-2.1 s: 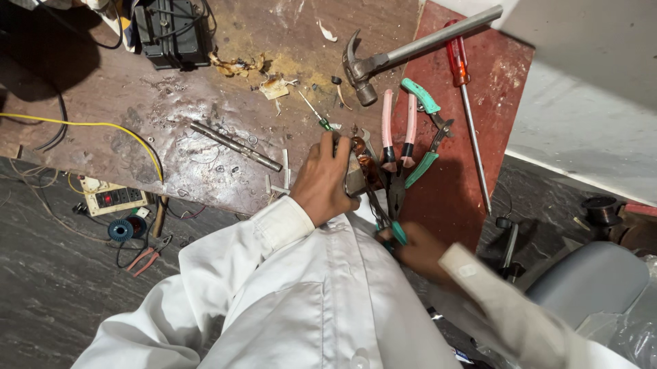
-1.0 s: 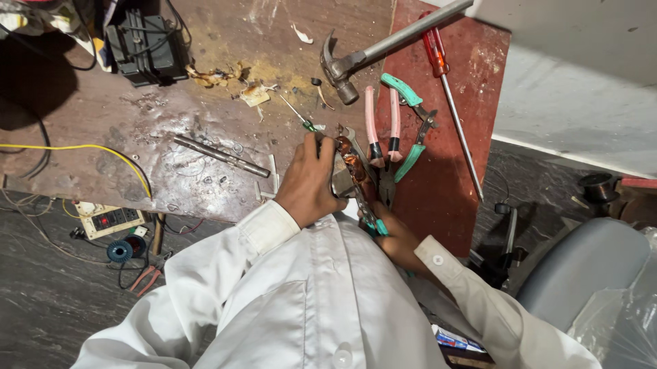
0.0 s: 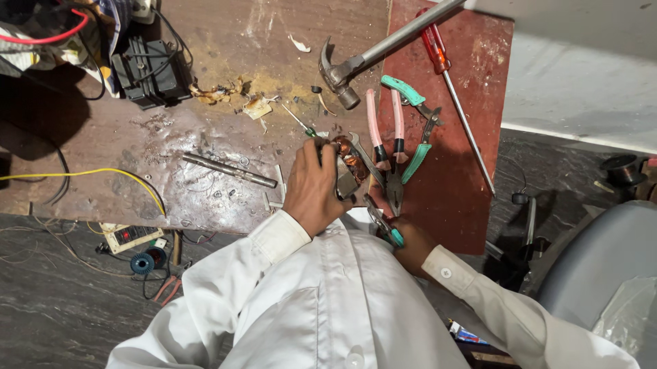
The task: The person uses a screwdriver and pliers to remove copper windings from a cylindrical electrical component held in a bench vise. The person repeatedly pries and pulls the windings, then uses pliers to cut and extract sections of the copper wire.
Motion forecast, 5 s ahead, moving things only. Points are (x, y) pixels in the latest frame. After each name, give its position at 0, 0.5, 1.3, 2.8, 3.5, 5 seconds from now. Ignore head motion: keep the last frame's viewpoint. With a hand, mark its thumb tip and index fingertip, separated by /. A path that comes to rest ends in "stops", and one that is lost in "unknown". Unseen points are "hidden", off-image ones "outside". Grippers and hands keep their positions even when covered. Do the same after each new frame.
motor stator with copper windings: (345, 169) (333, 146) (339, 164) (338, 168) (336, 167) (347, 157)
large teal-handled cutting pliers: (383, 223) (375, 214) (367, 206) (352, 212) (353, 210) (377, 206)
left hand: (349, 201)/(331, 149) (336, 181)/(318, 135) (334, 196)/(332, 143) (333, 201)/(327, 147) (329, 203)/(323, 147) (332, 183)/(336, 139)
right hand: (390, 249)/(385, 227) (389, 248)/(361, 232) (383, 235)/(367, 223) (353, 231)/(346, 214) (359, 226)/(350, 217) (387, 227)/(389, 213)

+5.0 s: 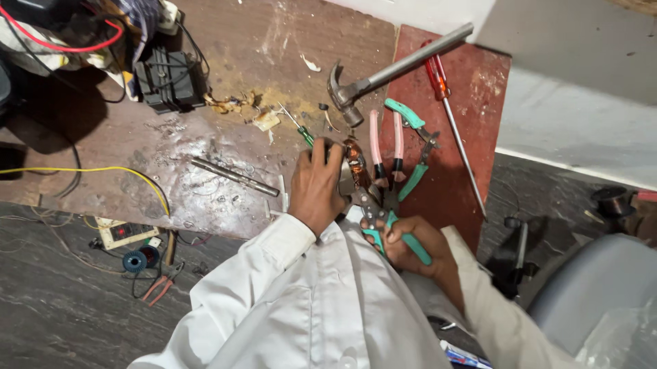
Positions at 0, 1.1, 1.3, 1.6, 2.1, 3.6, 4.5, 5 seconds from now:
large teal-handled cutting pliers: (377, 218) (389, 210) (384, 207) (385, 204) (391, 212) (414, 201) (469, 238) (443, 258)
left hand: (334, 194)/(340, 152) (361, 196)/(328, 152) stops
right hand: (385, 239)/(388, 225) (396, 241)/(385, 223) (401, 243)/(377, 225) (401, 242)/(380, 201) (390, 241)/(379, 201) (402, 226)/(403, 213) (436, 250)/(443, 244) (460, 284)/(448, 253)

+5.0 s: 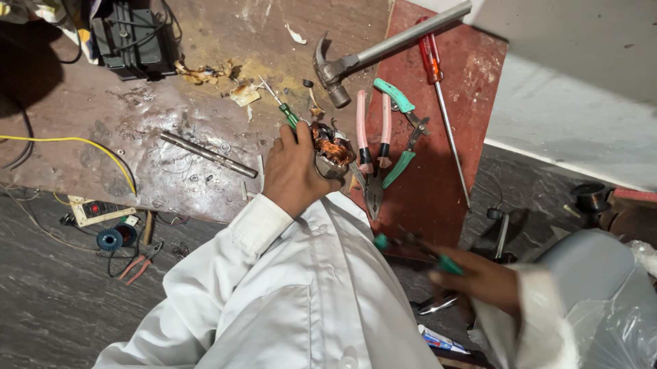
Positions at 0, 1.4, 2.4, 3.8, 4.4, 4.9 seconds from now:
motor stator with copper windings: (331, 154) (332, 162) (336, 165) (338, 168) (345, 167) (344, 171)
large teal-handled cutting pliers: (416, 249) (373, 198) (364, 203) (370, 198) (370, 202) (365, 213)
left hand: (339, 185)/(307, 138) (334, 187)/(320, 142) (333, 192)/(333, 153) (338, 195)/(338, 143) (343, 191)/(338, 148) (338, 194)/(338, 151)
right hand: (430, 276)/(421, 244) (379, 216)/(360, 174) (360, 215)/(345, 201) (364, 215)/(374, 194) (382, 235)/(372, 207) (388, 253)/(357, 235)

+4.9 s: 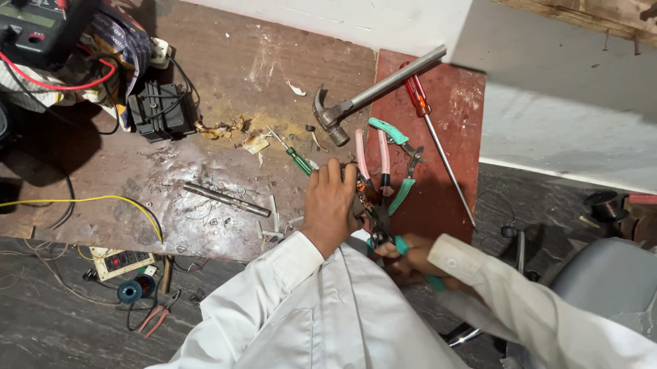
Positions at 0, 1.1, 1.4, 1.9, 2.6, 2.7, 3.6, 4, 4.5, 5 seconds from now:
large teal-handled cutting pliers: (383, 236) (382, 227) (383, 228) (383, 229) (384, 235) (384, 235) (374, 239) (389, 232) (395, 228) (390, 230)
left hand: (355, 217)/(351, 177) (352, 217)/(350, 170) (350, 217)/(352, 174) (352, 221)/(351, 176) (349, 215)/(357, 175) (349, 214)/(358, 176) (353, 211)/(358, 177) (354, 209)/(360, 174) (355, 206)/(354, 171) (352, 199)/(352, 172)
right hand: (410, 273)/(377, 258) (395, 252)/(387, 244) (394, 244)/(386, 240) (399, 242)/(385, 239) (386, 242)/(383, 241) (386, 245)/(385, 243) (392, 233)/(389, 244) (415, 240)/(419, 219) (425, 241)/(423, 209) (425, 242)/(418, 232)

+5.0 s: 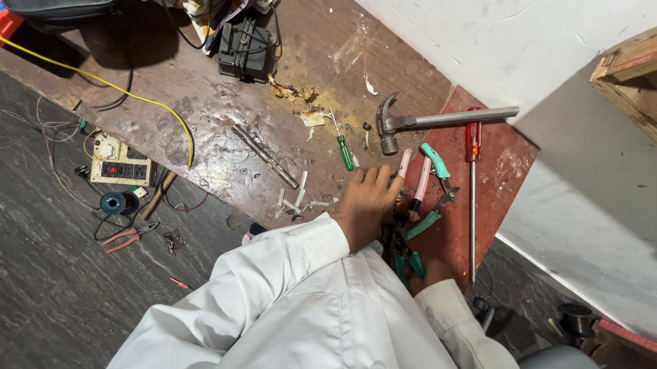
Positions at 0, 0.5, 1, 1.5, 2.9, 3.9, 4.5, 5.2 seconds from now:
motor stator with copper windings: (387, 209) (385, 207) (376, 174) (358, 197) (378, 198) stops
large teal-handled cutting pliers: (402, 252) (414, 285) (422, 164) (459, 201) (459, 201) (459, 201) (445, 202) (491, 230)
left hand: (376, 209)/(390, 186) (373, 211)/(388, 181) (380, 197)/(385, 139) (372, 188)/(365, 183) (380, 198)/(389, 185) (395, 193)/(391, 179) (394, 189)/(385, 178) (391, 185)/(384, 178)
right hand: (414, 277)/(410, 266) (444, 305)/(430, 273) (416, 200)/(413, 178) (347, 208)/(372, 184) (383, 205)/(388, 209) (421, 204)/(416, 196) (411, 227)/(425, 219) (453, 251)/(467, 223)

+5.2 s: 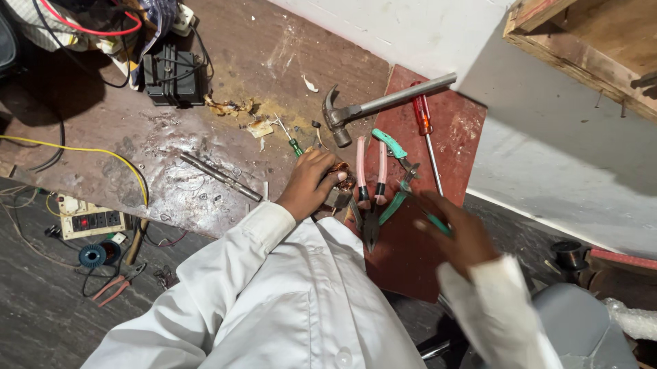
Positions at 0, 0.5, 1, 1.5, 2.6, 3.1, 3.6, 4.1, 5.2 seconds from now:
motor stator with copper windings: (337, 186) (336, 187) (334, 188) (333, 190) (330, 185) (330, 202) (335, 208) (334, 203) (332, 194)
large teal-handled cutting pliers: (413, 200) (373, 246) (354, 217) (350, 211) (363, 206) (360, 232) (373, 234) (368, 231) (370, 212)
left hand: (343, 174)/(335, 169) (340, 174)/(334, 169) (343, 178)/(336, 172) (341, 176)/(333, 170) (338, 179)/(345, 172) (322, 193)/(339, 187) (325, 199)/(335, 191) (336, 197)/(348, 186) (326, 187)/(338, 170)
right hand: (418, 224)/(426, 192) (394, 273)/(373, 239) (371, 230)/(368, 199) (384, 222)/(368, 184) (386, 219)/(368, 191) (362, 233)/(355, 210) (366, 232)/(364, 215) (355, 223)/(350, 200) (365, 231)/(370, 211)

